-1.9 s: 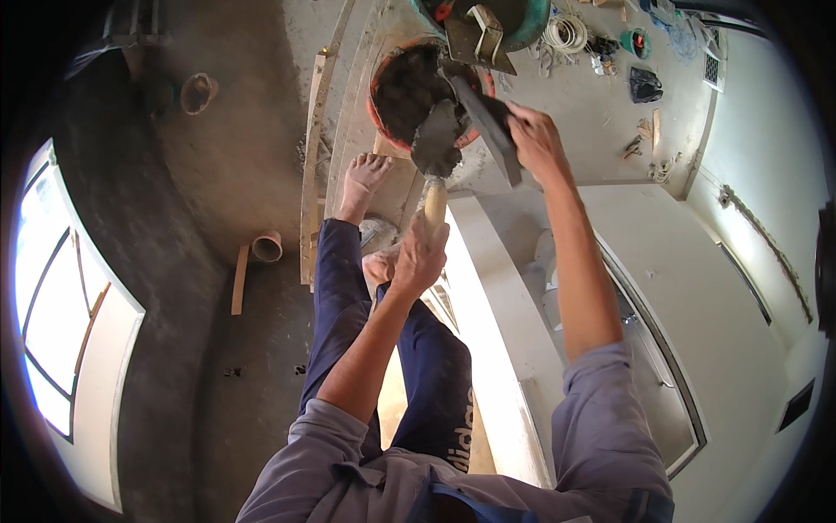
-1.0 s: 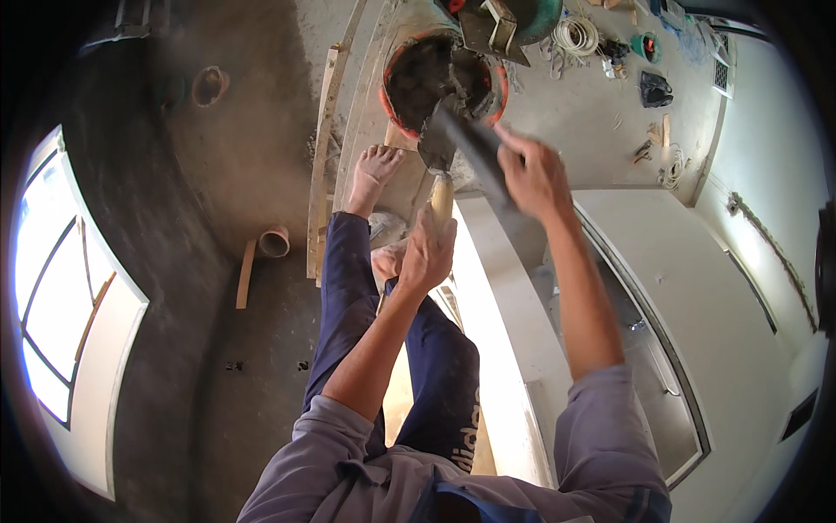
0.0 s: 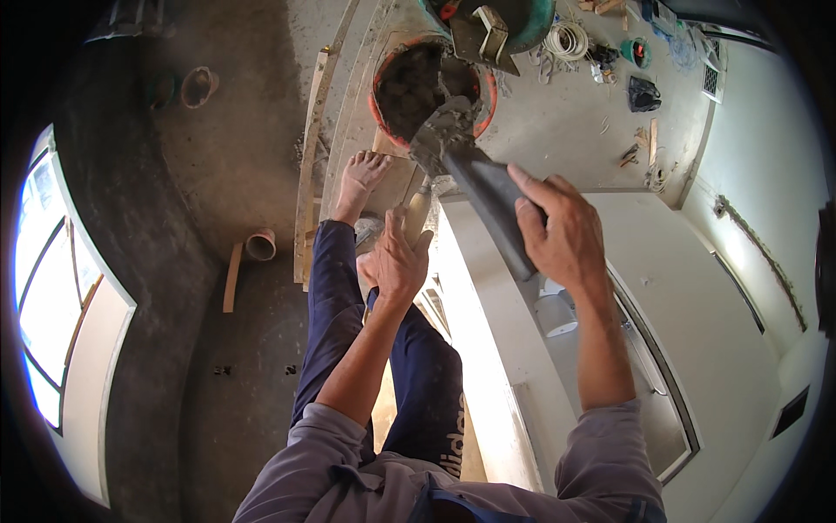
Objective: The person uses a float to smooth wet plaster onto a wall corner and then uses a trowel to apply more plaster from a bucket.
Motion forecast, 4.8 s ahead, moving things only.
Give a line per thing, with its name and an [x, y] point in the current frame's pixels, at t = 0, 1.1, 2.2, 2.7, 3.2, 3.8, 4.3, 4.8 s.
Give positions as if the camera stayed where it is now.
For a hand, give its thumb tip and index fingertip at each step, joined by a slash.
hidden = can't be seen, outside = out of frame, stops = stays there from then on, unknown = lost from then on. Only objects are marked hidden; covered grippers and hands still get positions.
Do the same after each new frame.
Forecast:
pointed trowel with wooden handle: [431, 160] [411, 165] [420, 160] [418, 161] [415, 167] stops
black plastering float: [494, 209] [538, 136] [523, 15] stops
paintbrush with red-tipped wooden handle: [449, 10] [449, 10] hidden [495, 24] [469, 119] [466, 122] outside [511, 15]
left hand: [425, 237]/[400, 211] [429, 227]/[421, 239] [441, 221]/[435, 239] [439, 222]/[437, 236] [434, 225]/[440, 232] [435, 223]/[440, 233] stops
right hand: [531, 200]/[523, 168] [565, 135]/[558, 121] outside [519, 39]/[519, 34] [484, 159]/[492, 170] [488, 161]/[495, 167] [512, 3]/outside [549, 45]/[558, 37]

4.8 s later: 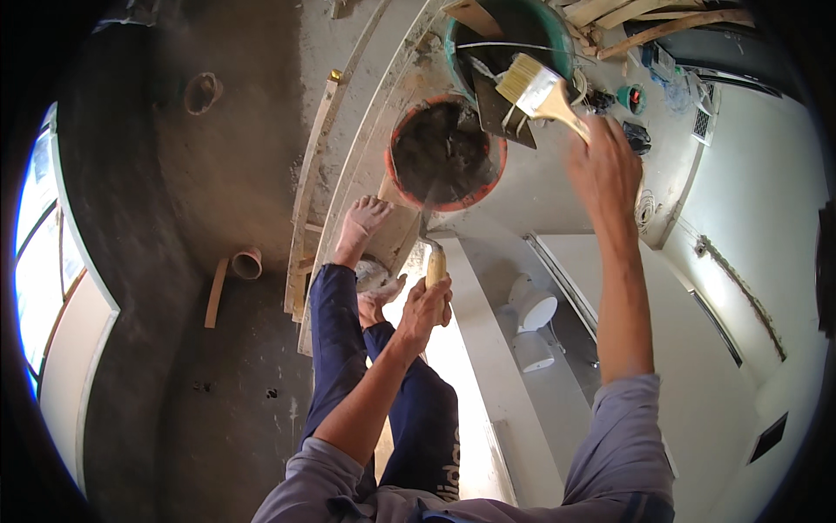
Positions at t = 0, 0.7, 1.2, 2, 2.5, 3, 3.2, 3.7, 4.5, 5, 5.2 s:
pointed trowel with wooden handle: [426, 225] [427, 231] [424, 236] [429, 232] [430, 231] [427, 235] [428, 236] [433, 242] [434, 231] [433, 225] [430, 225]
paintbrush with red-tipped wooden handle: [546, 97] [557, 236] [578, 284] [520, 70] [512, 61] [559, 206] [581, 255] [488, 193] [520, 34] [514, 47] [512, 50]
right hand: [575, 132]/[584, 125] [580, 292]/[595, 285] [576, 319]/[590, 303] [541, 78]/[542, 80] [517, 62]/[523, 61] [578, 263]/[591, 239] [587, 312]/[604, 292] [501, 231]/[510, 212] [533, 56]/[535, 51] [507, 52]/[515, 55] [527, 55]/[532, 56]

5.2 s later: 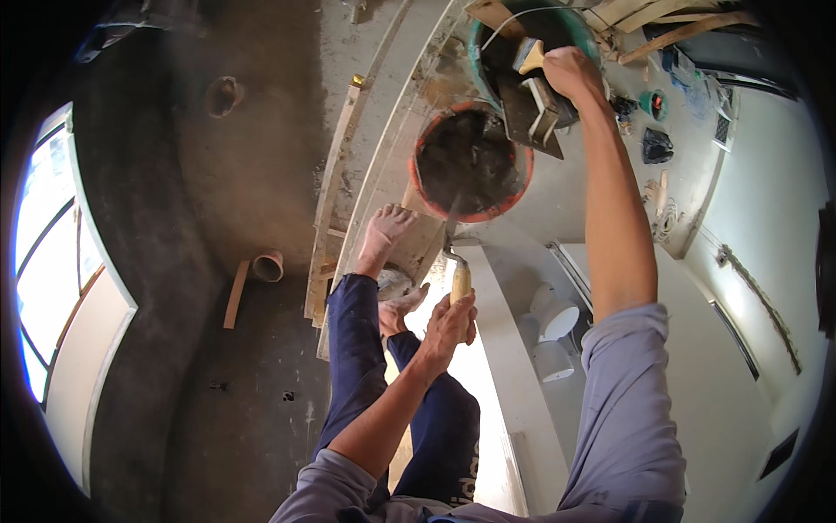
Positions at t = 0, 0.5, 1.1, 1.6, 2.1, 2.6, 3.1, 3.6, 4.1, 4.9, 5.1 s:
pointed trowel with wooden handle: [451, 238] [450, 245] [452, 244] [449, 244] [449, 240] [451, 246] [451, 246] [448, 245] [448, 245] [484, 210] [492, 226]
paintbrush with red-tipped wooden handle: [532, 56] [556, 190] [499, 189] [539, 71] [542, 74] [498, 186] [515, 186] [540, 164] [504, 107] stops
left hand: [470, 297]/[477, 298] [461, 294]/[473, 301] [461, 299]/[475, 302] [457, 295]/[473, 299] [458, 293]/[473, 297] [460, 296]/[474, 301] [459, 300]/[474, 305] [457, 294]/[472, 298] [462, 294]/[481, 308] [490, 337]/[493, 344] [490, 339]/[494, 345]
right hand: [546, 60]/[552, 62] [563, 250]/[575, 231] [516, 230]/[522, 218] [556, 90]/[559, 82] [563, 92]/[563, 82] [513, 230]/[522, 210] [535, 232]/[537, 210] [559, 217]/[567, 191] [533, 202]/[539, 211] [496, 228]/[495, 234] [507, 244]/[502, 256]

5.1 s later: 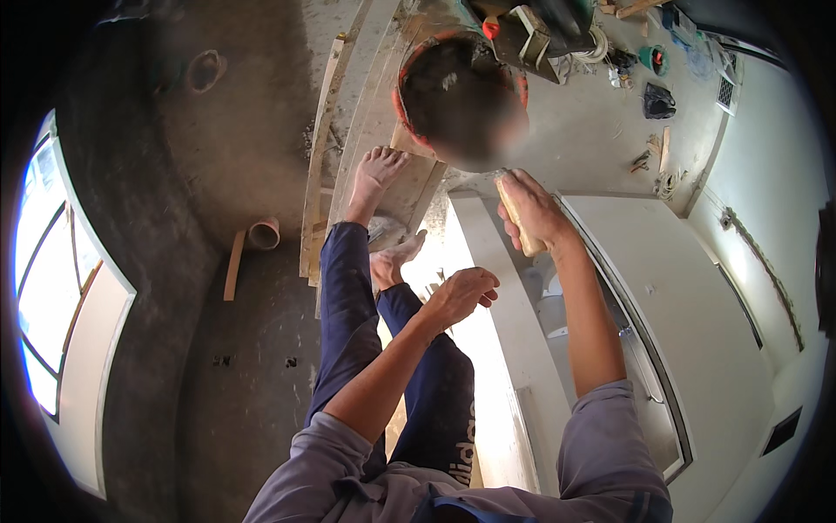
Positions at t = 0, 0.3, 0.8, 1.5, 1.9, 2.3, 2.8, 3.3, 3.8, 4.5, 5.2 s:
pointed trowel with wooden handle: [490, 154] [496, 140] [499, 137] [496, 138] [483, 126] [499, 137] [546, 139] [495, 132] [504, 148] [522, 152] [498, 175]
left hand: [492, 281]/[497, 288] [491, 287]/[497, 291] [493, 293]/[500, 291] [489, 301]/[494, 300] [487, 300]/[494, 300] [486, 299]/[494, 300] [486, 304]/[493, 302] [485, 306]/[491, 304] [484, 305]/[492, 305] [483, 309]/[488, 308] [463, 322]/[468, 324]
right hand: [506, 173]/[502, 188] [507, 159]/[514, 165] [511, 162]/[519, 163] [508, 164]/[513, 164] [507, 163]/[509, 162] [513, 166]/[521, 169] [545, 193]/[555, 178] [489, 178]/[505, 172] [502, 182]/[510, 185] [549, 199]/[552, 183] [512, 222]/[522, 202]

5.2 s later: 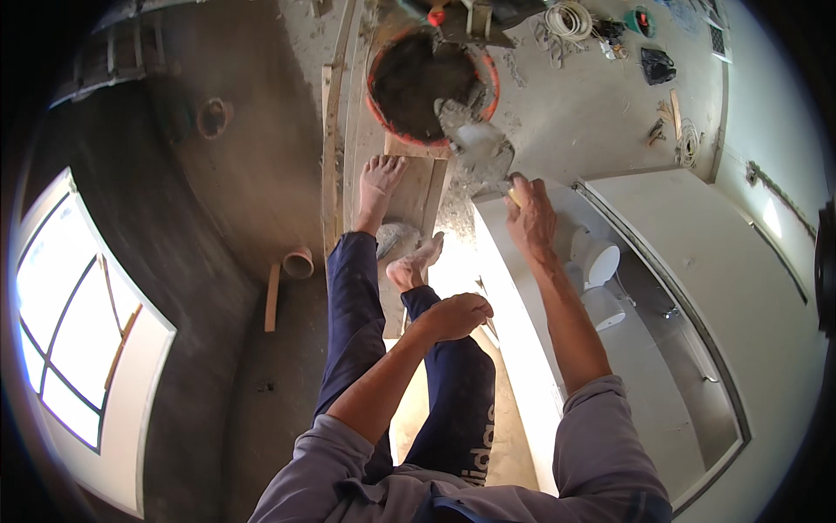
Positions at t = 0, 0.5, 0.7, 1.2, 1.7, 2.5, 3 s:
pointed trowel with wooden handle: [486, 157] [634, 346] [679, 438] outside outside [599, 496] [594, 507]
left hand: [479, 313]/[486, 315] [406, 322]/[412, 314] [475, 267]/[488, 255] outside outside outside outside
right hand: [512, 202]/[516, 179] [608, 385]/[631, 374] [641, 465]/[656, 458] outside outside [587, 498]/[588, 492] [588, 509]/[592, 506]

